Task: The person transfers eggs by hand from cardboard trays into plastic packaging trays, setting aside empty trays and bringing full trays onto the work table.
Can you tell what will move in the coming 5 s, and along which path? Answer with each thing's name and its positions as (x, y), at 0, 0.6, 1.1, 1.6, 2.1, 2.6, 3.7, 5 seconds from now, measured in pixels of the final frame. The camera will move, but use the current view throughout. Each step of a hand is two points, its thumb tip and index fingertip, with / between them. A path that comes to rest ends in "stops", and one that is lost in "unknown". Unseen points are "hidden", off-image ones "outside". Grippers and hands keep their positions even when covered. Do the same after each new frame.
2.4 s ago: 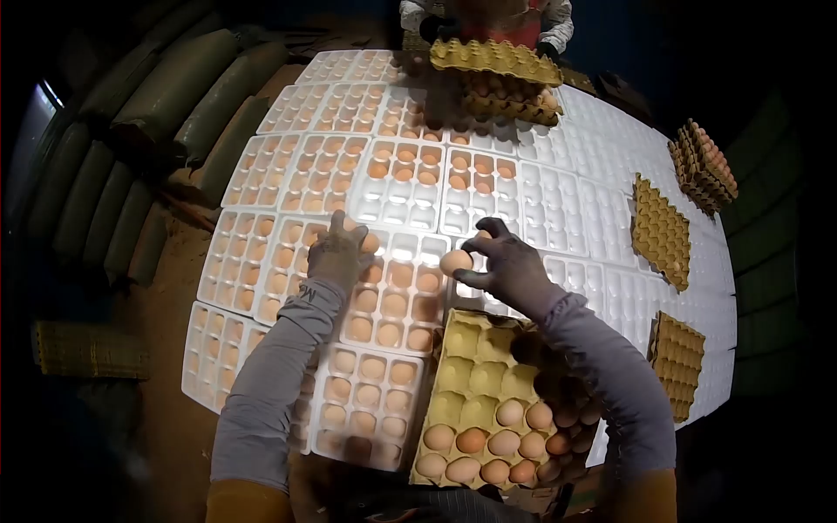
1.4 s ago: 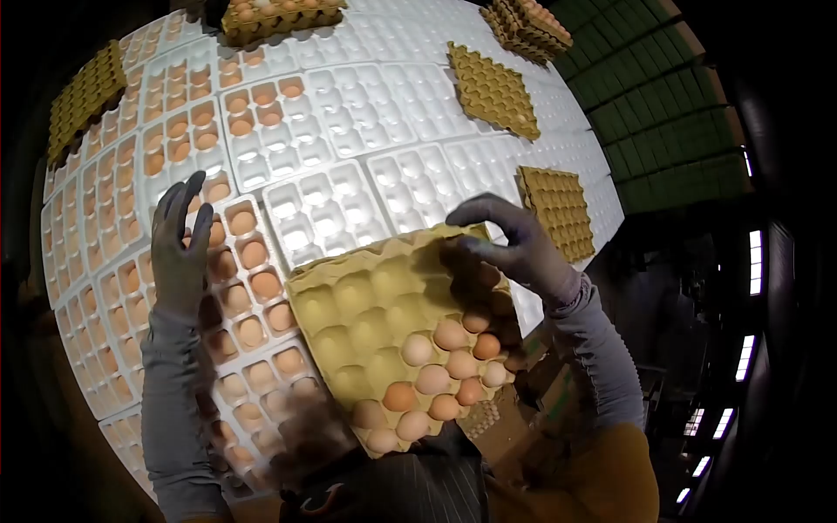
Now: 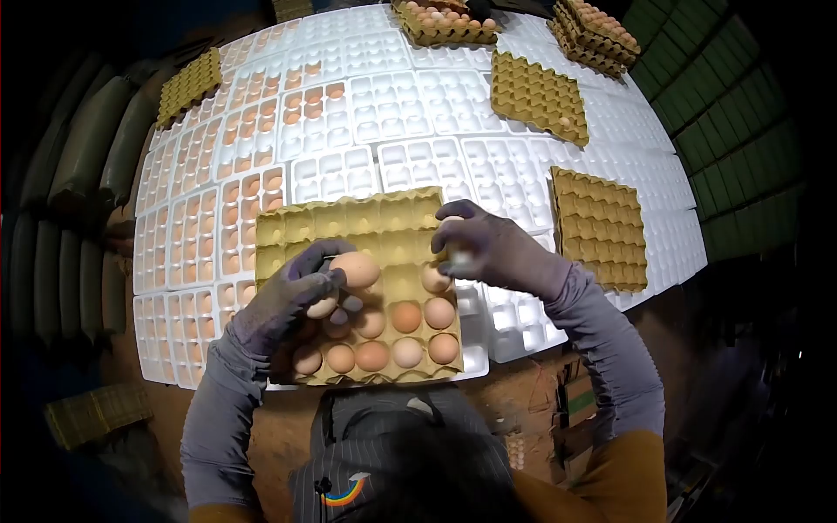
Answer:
reddish brown egg: (405, 316) (329, 282) (215, 151) hidden hidden hidden hidden hidden
pale egg: (435, 277) (490, 238) (251, 140) (296, 102) hidden hidden hidden hidden
left hand: (350, 284)/(362, 264) (320, 296)/(326, 279) (216, 162)/(209, 150) (253, 122)/(256, 114) (301, 149)/(289, 132) (249, 297)/(248, 265) (260, 359)/(263, 331) (312, 140)/(309, 126)
right hand: (450, 266)/(446, 248) (498, 237)/(462, 244) (250, 145)/(265, 130) (289, 111)/(300, 100) (322, 111)/(317, 95) (395, 330)/(389, 299) (306, 362)/(299, 348) (327, 125)/(341, 114)

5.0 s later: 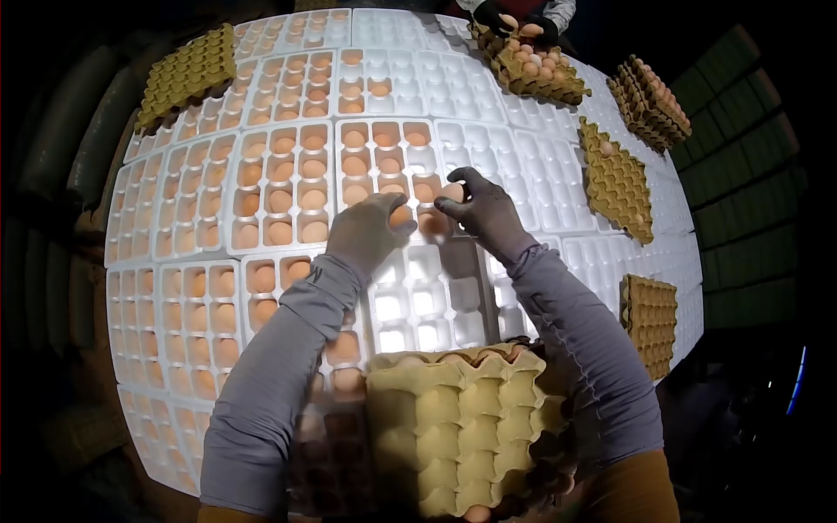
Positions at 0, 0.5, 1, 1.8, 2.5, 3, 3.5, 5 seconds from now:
yellow cardboard egg tray: (464, 431) (464, 431) (480, 433) (302, 503) (225, 428) (225, 428) (225, 428) (226, 446)
brown egg: hidden hidden (470, 503) outside (238, 509) outside outside hidden
reddish brown egg: hidden hidden (503, 500) outside (253, 519) (252, 519) outside hidden
pale egg: hidden hidden (535, 494) outside outside outside outside hidden
brown egg: hidden hidden (560, 482) outside outside outside (392, 520) hidden
brown egg: hidden hidden (573, 480) outside outside outside outside hidden
left hand: (410, 226)/(398, 195) (409, 267)/(405, 224) (395, 478)/(403, 450) outside/(227, 518) outside/(219, 506) outside/(231, 508) outside/(228, 499) (168, 514)/(143, 477)
right hand: (437, 208)/(450, 190) (424, 253)/(413, 224) (574, 412)/(551, 405) outside/(422, 502) (305, 510)/(280, 486) outside outside/(368, 521) outside/(409, 471)

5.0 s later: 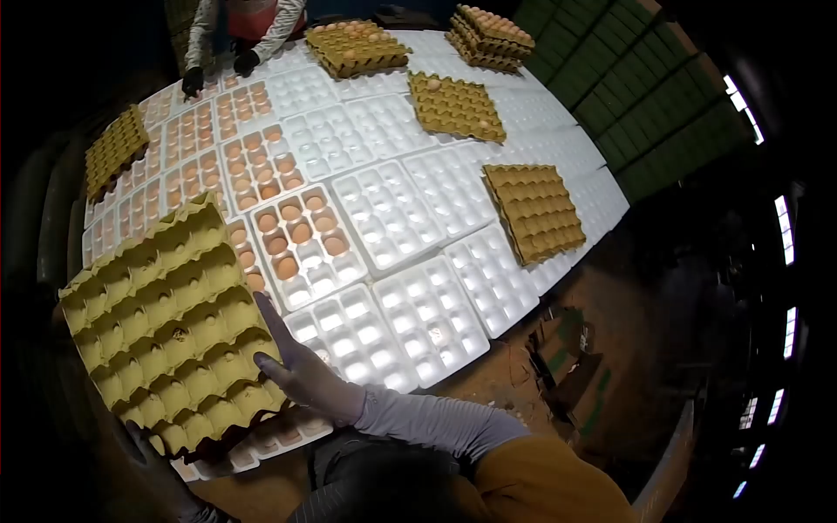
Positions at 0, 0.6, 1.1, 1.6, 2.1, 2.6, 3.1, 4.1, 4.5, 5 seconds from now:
yellow cardboard egg tray: (170, 327) (552, 205) (534, 198) stops
brown egg: hidden hidden hidden (140, 321) (140, 321) (142, 320) (103, 314) (136, 334) hidden hidden
brown egg: hidden hidden hidden (155, 309) (155, 309) (155, 309) (155, 309) (306, 286) (341, 261) hidden
left hand: (138, 422)/(124, 406) (386, 329)/(357, 289) (257, 398)/(225, 378) (117, 353)/(110, 336) (123, 334)/(122, 312) (136, 326)/(129, 307) (101, 325)/(107, 308) (147, 351)/(125, 320) (295, 299)/(284, 273) (321, 322)/(291, 298)
right hand: (262, 360)/(268, 295) (608, 213)/(601, 193) (548, 190)/(544, 180) (184, 293)/(175, 277) (155, 267)/(159, 261) (155, 275)/(158, 270) (154, 284)/(145, 268) (299, 296)/(301, 274) (342, 273)/(334, 258) (307, 254)/(287, 232)

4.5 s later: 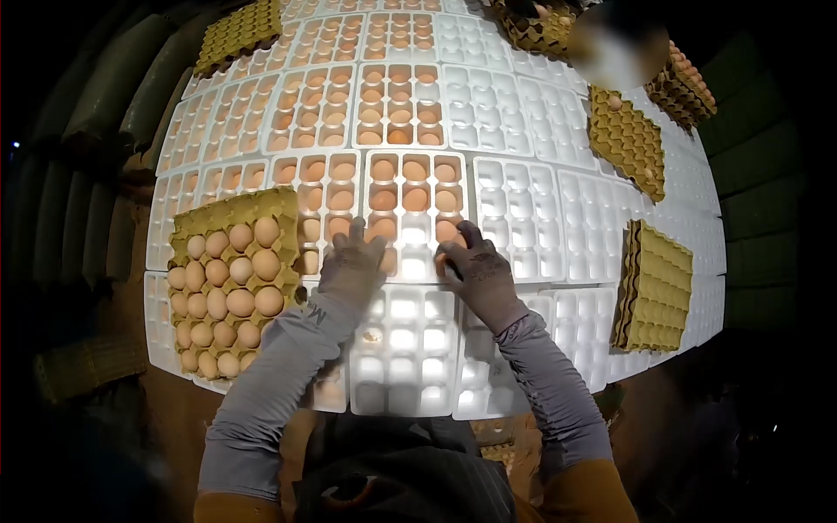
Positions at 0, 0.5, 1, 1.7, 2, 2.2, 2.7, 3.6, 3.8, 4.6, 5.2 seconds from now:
left hand: (377, 273)/(378, 240) (393, 315)/(373, 276) (242, 314)/(233, 288) (171, 230)/(180, 222) (212, 244)/(207, 228) (198, 240)/(202, 224) (233, 283)/(227, 256) (386, 361)/(380, 336) (351, 390)/(346, 370) (146, 276)/(151, 257) (169, 283)/(169, 257)
right hand: (443, 271)/(442, 251) (414, 231)/(402, 198) (309, 262)/(303, 235) (243, 242)/(244, 219) (232, 250)/(228, 224) (269, 280)/(266, 246) (428, 366)/(450, 338) (430, 384)/(422, 363) (396, 384)/(386, 364) (237, 310)/(237, 282) (207, 279)/(209, 256)

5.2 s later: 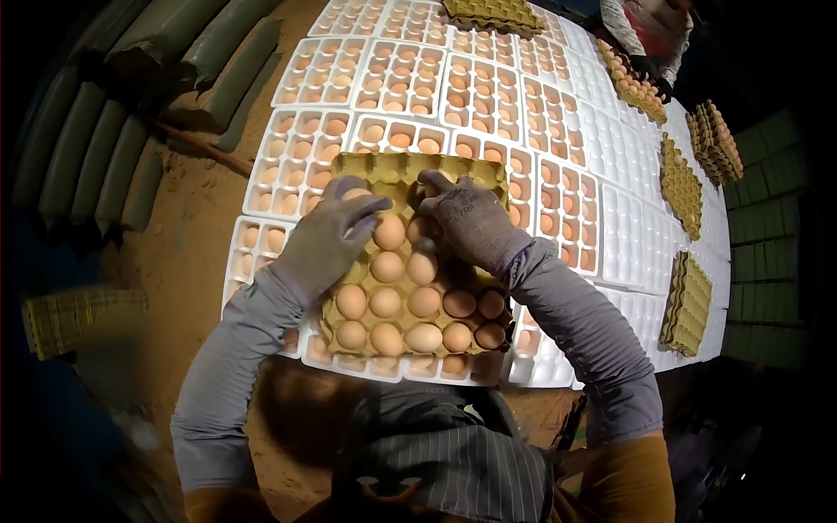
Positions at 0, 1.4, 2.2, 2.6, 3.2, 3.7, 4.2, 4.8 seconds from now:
left hand: (379, 232)/(378, 200) (572, 347)/(583, 327) (391, 280)/(397, 243) (354, 322)/(343, 281) (383, 318)/(385, 286) (603, 374)/(608, 345) (614, 377)/(621, 357) (553, 359)/(564, 341)
right hand: (428, 236)/(430, 211) (596, 388)/(597, 374) (504, 305)/(499, 279) (465, 316)/(473, 288) (434, 268)/(432, 250) (615, 372)/(637, 354) (623, 370)/(627, 355) (607, 349)/(615, 332)

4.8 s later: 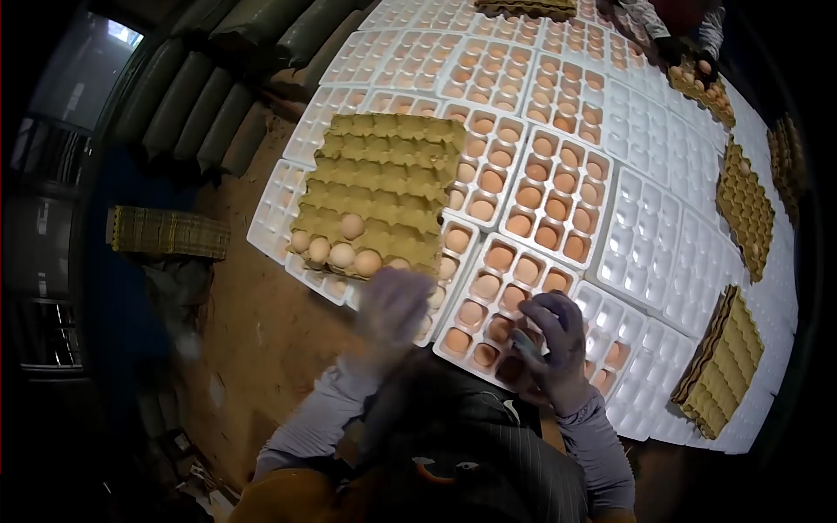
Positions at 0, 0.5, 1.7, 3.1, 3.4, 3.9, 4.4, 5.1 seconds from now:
yellow-brown cardboard egg tray: (379, 196) (379, 196) (379, 196) (379, 196) (387, 205) (443, 188) (739, 372) (734, 382)
light brown egg: (341, 255) (341, 255) (424, 277) hidden hidden hidden hidden hidden
left hand: (428, 309)/(431, 285) (282, 241)/(285, 222) (424, 301)/(431, 253) (475, 304)/(486, 271) (297, 207)/(286, 186) (343, 213)/(346, 173) (771, 312)/(791, 288) (728, 404)/(731, 365)
right hand: (517, 337)/(523, 312) (365, 257)/(375, 238) (526, 377)/(550, 356) (581, 310)/(590, 287) (572, 305)/(584, 289) (505, 277)/(571, 255) (705, 450)/(718, 447) (744, 436)/(744, 421)

